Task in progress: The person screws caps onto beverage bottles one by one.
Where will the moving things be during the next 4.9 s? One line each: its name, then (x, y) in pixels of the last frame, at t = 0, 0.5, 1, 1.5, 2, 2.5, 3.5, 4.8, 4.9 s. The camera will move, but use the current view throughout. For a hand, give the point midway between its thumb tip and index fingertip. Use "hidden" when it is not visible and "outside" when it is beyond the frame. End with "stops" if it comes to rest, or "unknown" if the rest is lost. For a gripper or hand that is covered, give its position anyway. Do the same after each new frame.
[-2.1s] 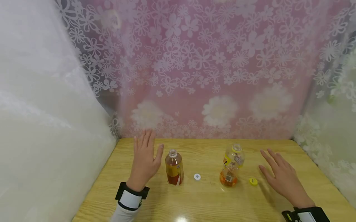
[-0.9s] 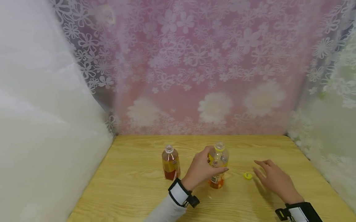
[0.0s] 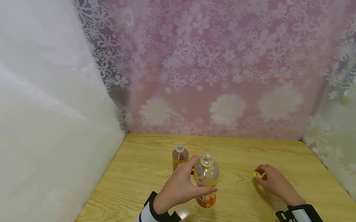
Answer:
clear bottle with yellow label and orange drink: (206, 181) (209, 180) (211, 182) stops
yellow bottle cap: (257, 176) (231, 149) (216, 155) (214, 162) (215, 161) (216, 162) (217, 164) (218, 160) (218, 158)
left hand: (216, 172) (219, 172) (220, 173) (220, 176) (221, 175) (221, 176) (222, 177) (224, 175) (224, 174)
right hand: (255, 175) (231, 149) (216, 156) (214, 163) (217, 160) (213, 165) (219, 165) (216, 162) (218, 161)

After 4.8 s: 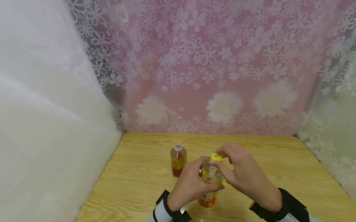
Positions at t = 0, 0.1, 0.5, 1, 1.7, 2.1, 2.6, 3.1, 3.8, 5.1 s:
clear bottle with yellow label and orange drink: (211, 182) (211, 181) (213, 185) (208, 181) (210, 185) (214, 187) (215, 189) (179, 179) (137, 126) (135, 129)
yellow bottle cap: (216, 158) (217, 156) (217, 161) (217, 156) (219, 160) (225, 157) (223, 165) (174, 151) (132, 111) (131, 112)
left hand: (222, 172) (222, 171) (223, 174) (220, 169) (223, 172) (225, 173) (226, 177) (184, 164) (138, 120) (183, 153)
right hand: (215, 160) (216, 159) (218, 159) (216, 156) (219, 159) (219, 158) (220, 163) (230, 156) (232, 162) (229, 160)

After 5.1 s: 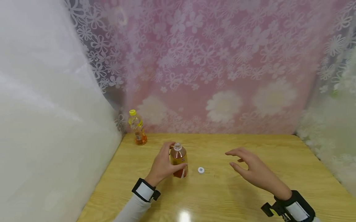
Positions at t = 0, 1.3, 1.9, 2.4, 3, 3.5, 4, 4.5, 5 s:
square bottle of dark amber tea: (179, 160) (205, 196) (204, 198) (198, 199) (194, 195) (195, 202) (198, 202) (198, 198) (196, 196)
white bottle cap: (201, 170) hidden hidden hidden (209, 158) (205, 170) stops
left hand: (183, 152) (213, 179) (216, 185) (212, 182) stops
right hand: (229, 158) (204, 170) unknown

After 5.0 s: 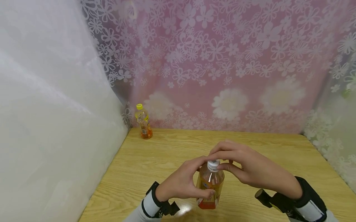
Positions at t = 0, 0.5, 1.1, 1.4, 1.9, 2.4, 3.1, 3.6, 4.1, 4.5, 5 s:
square bottle of dark amber tea: (210, 186) (212, 186) (215, 186) (215, 186) (215, 188) (215, 180) (218, 185) (217, 183) (218, 186) (217, 179) (182, 139)
white bottle cap: (214, 164) (217, 163) (220, 163) (220, 165) (221, 166) (222, 160) (223, 166) (223, 161) (223, 162) (222, 155) (181, 121)
left hand: (218, 175) (221, 176) (223, 176) (223, 176) (224, 176) (226, 174) (226, 177) (226, 175) (227, 176) (227, 169) (185, 130)
right hand: (215, 165) (214, 165) (217, 164) (222, 167) (221, 168) (221, 162) (222, 167) (220, 160) (222, 163) (221, 157) (234, 152)

